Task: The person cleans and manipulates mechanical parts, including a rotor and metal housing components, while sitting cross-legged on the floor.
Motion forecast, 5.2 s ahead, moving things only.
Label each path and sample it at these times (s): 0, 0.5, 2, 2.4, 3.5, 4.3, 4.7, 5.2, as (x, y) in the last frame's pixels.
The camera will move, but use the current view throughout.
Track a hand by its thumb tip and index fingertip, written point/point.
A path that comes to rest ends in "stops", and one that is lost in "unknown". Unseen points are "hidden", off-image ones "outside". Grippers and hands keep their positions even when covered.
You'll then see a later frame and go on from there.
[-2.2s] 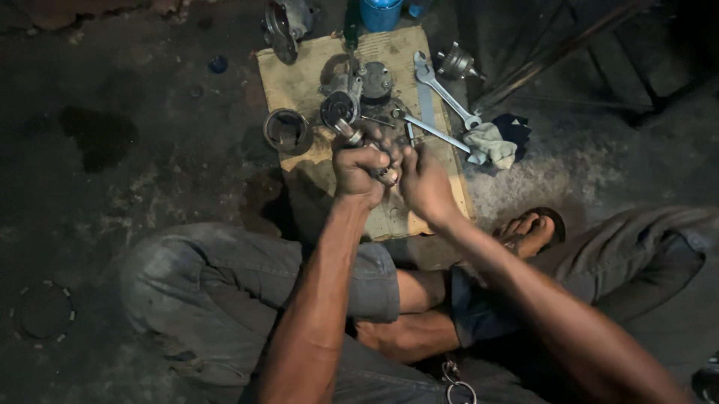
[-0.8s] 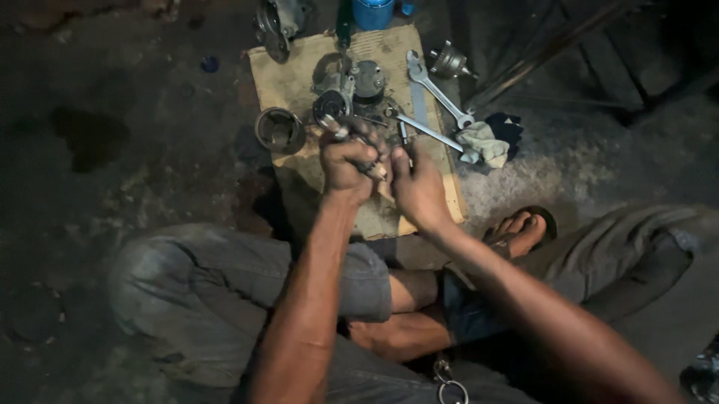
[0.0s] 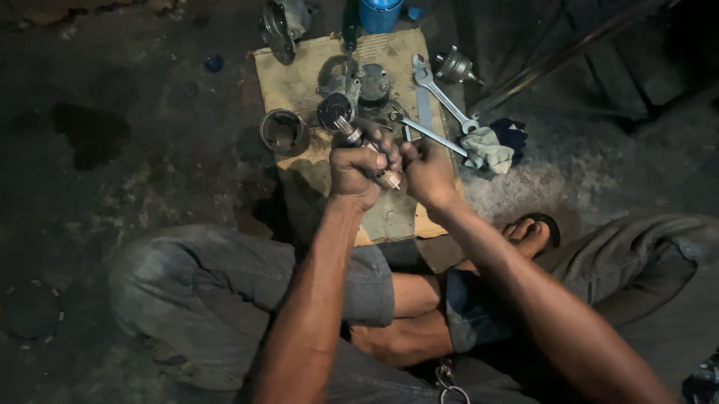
left hand: (376, 162)/(375, 135) (372, 127)/(371, 126) (360, 134)/(366, 131) (367, 141)/(373, 135) (359, 136)/(366, 129) (366, 140)/(371, 133) (357, 134)/(361, 126) (355, 137)/(362, 128)
right hand: (405, 143)/(403, 155) (399, 141)/(397, 144) (400, 146)/(402, 151) (404, 143)/(403, 151) (407, 156)/(407, 161) (398, 134)/(407, 128) (400, 155)/(399, 158) (404, 153)/(406, 155)

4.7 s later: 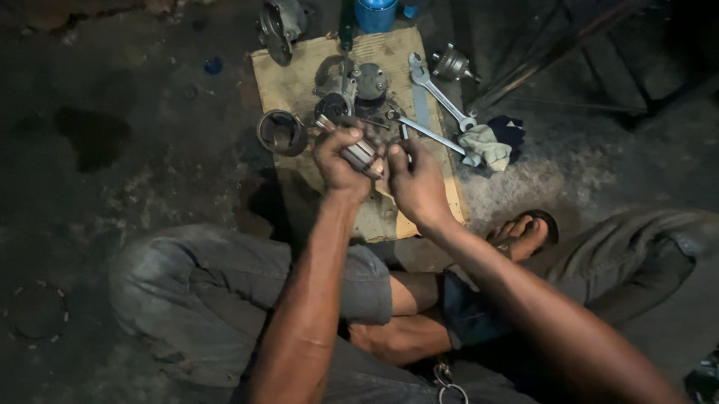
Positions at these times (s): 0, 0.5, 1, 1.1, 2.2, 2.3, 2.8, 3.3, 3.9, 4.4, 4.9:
metal rotor with copper commutator: (355, 150) (354, 154) (357, 155) (362, 157) (357, 154) (354, 151) (358, 154) (359, 154) (358, 157) (360, 155) (370, 149)
left hand: (353, 134)/(356, 126) (351, 136)/(357, 128) (354, 139)/(359, 129) (360, 142)/(365, 133) (355, 131)/(360, 132) (350, 129)/(355, 129) (358, 131)/(365, 133) (358, 133)/(363, 134) (357, 136)/(362, 136) (354, 132)/(363, 133) (381, 131)/(377, 126)
right hand: (396, 154)/(395, 158) (400, 153)/(402, 155) (399, 151)/(400, 158) (398, 140)/(402, 146) (403, 140)/(406, 143) (404, 152)/(405, 151) (401, 137)/(406, 139) (403, 144)/(409, 145) (401, 138)/(406, 143) (412, 130)/(418, 140) (423, 133)/(431, 125)

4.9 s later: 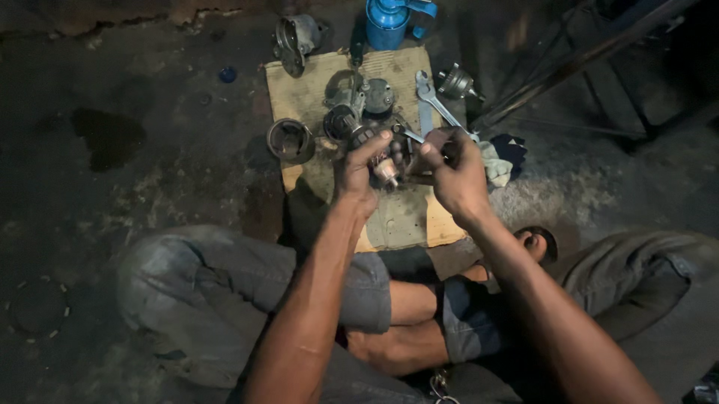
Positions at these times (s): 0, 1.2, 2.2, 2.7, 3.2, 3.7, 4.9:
metal rotor with copper commutator: (374, 156) (355, 157) stops
small piece of brown sandpaper: (436, 140) (373, 194) (379, 195) (380, 193) (402, 178) (383, 186) (392, 189)
left hand: (385, 138)/(382, 134) (356, 141)/(360, 142) (355, 143)/(361, 137) (358, 142)/(362, 135) (362, 146)/(366, 139) (355, 138)/(359, 132) (367, 140)/(372, 139)
right hand: (425, 141)/(433, 134) (404, 197)/(383, 182) (405, 199)/(391, 186) (409, 211)/(392, 193) (419, 194)/(402, 176) (412, 206)/(390, 186) (403, 207)/(402, 192)

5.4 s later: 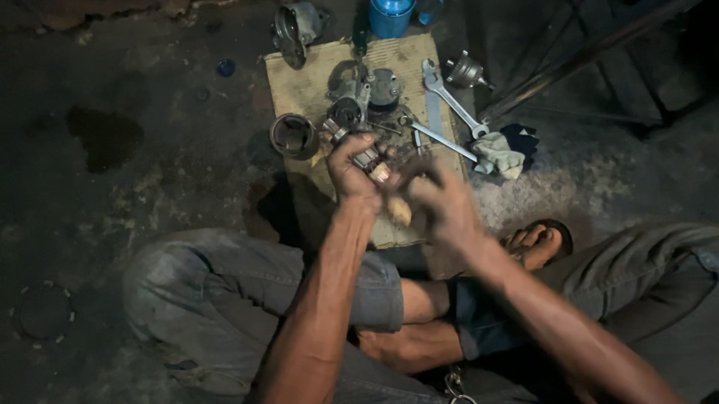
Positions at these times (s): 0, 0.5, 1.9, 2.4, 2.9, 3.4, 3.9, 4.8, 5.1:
metal rotor with copper commutator: (362, 155) (363, 153) (387, 161) (386, 157) (373, 139) stops
small piece of brown sandpaper: (402, 177) (450, 162) (415, 169) (419, 157) (439, 131) (423, 149) (417, 150) (427, 142) (418, 149)
left hand: (362, 138)/(371, 136) (362, 141)/(365, 126) (405, 161)/(399, 139) (405, 153)/(397, 135) (385, 135)/(379, 131) (390, 131)/(390, 130) (398, 140)/(393, 136) (398, 141)/(391, 139) (403, 140)/(397, 136)
right hand: (406, 203)/(404, 193) (440, 154)/(441, 157) (408, 162)/(405, 163) (419, 164)/(422, 151) (435, 155)/(434, 119) (437, 167)/(416, 150) (425, 169)/(412, 149) (442, 162)/(421, 154) (435, 181)/(423, 179)

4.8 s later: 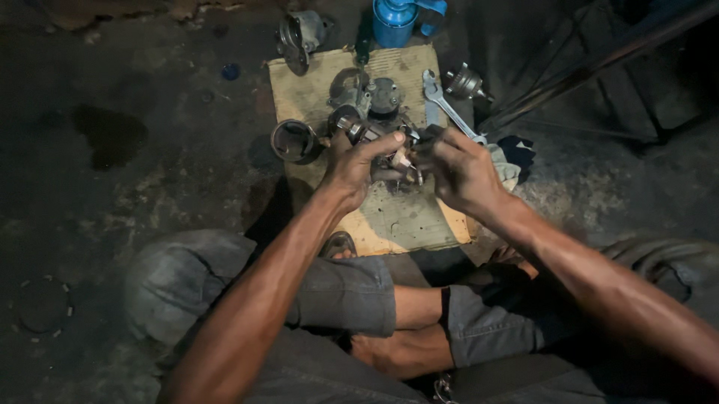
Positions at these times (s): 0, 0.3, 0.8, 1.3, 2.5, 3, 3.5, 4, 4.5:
metal rotor with copper commutator: (376, 143) (373, 140) (375, 138) (374, 134) (377, 134) (378, 136) (373, 126) (379, 127) (377, 130)
small piece of brown sandpaper: (425, 143) (416, 149) (424, 141) (420, 147) (419, 144) (428, 139) (452, 125) (426, 149) (421, 145)
left hand: (397, 140)/(390, 138) (401, 139)/(395, 135) (399, 144)/(398, 139) (394, 145)/(392, 133) (391, 144)/(386, 121) (390, 145)/(389, 128) (386, 133)/(390, 120) (391, 141)/(390, 119) (391, 143)/(379, 114)
right hand: (439, 162)/(419, 153) (432, 180)/(420, 177) (430, 169)/(420, 153) (421, 181)/(417, 171) (434, 178)/(422, 153) (419, 193)/(420, 153) (459, 145)/(452, 137) (423, 157)/(423, 154) (434, 190)/(414, 181)

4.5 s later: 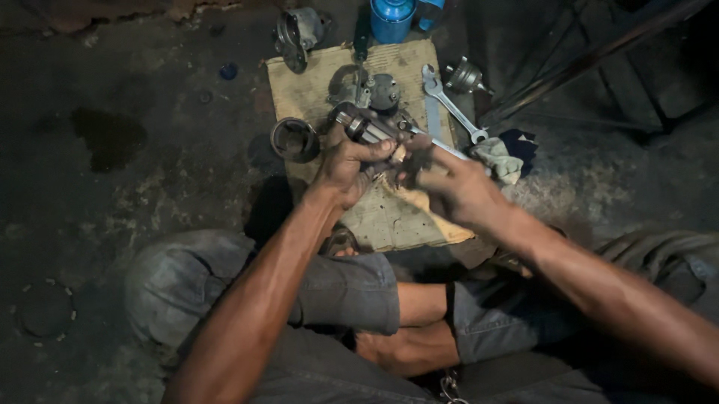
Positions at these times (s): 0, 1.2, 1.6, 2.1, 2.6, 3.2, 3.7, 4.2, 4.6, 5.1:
small piece of brown sandpaper: (417, 147) (415, 150) (412, 161) (410, 165) (404, 173) (405, 157) (404, 167) (401, 170) (409, 169) (406, 163)
right hand: (432, 192)/(411, 184) (406, 166)/(414, 157) (400, 176)/(416, 153) (402, 176)/(421, 163) (398, 181)/(412, 166) (394, 157)/(405, 157) (407, 150)/(403, 159) (403, 161)/(410, 162) (403, 169)/(410, 162) (397, 174)/(415, 151)

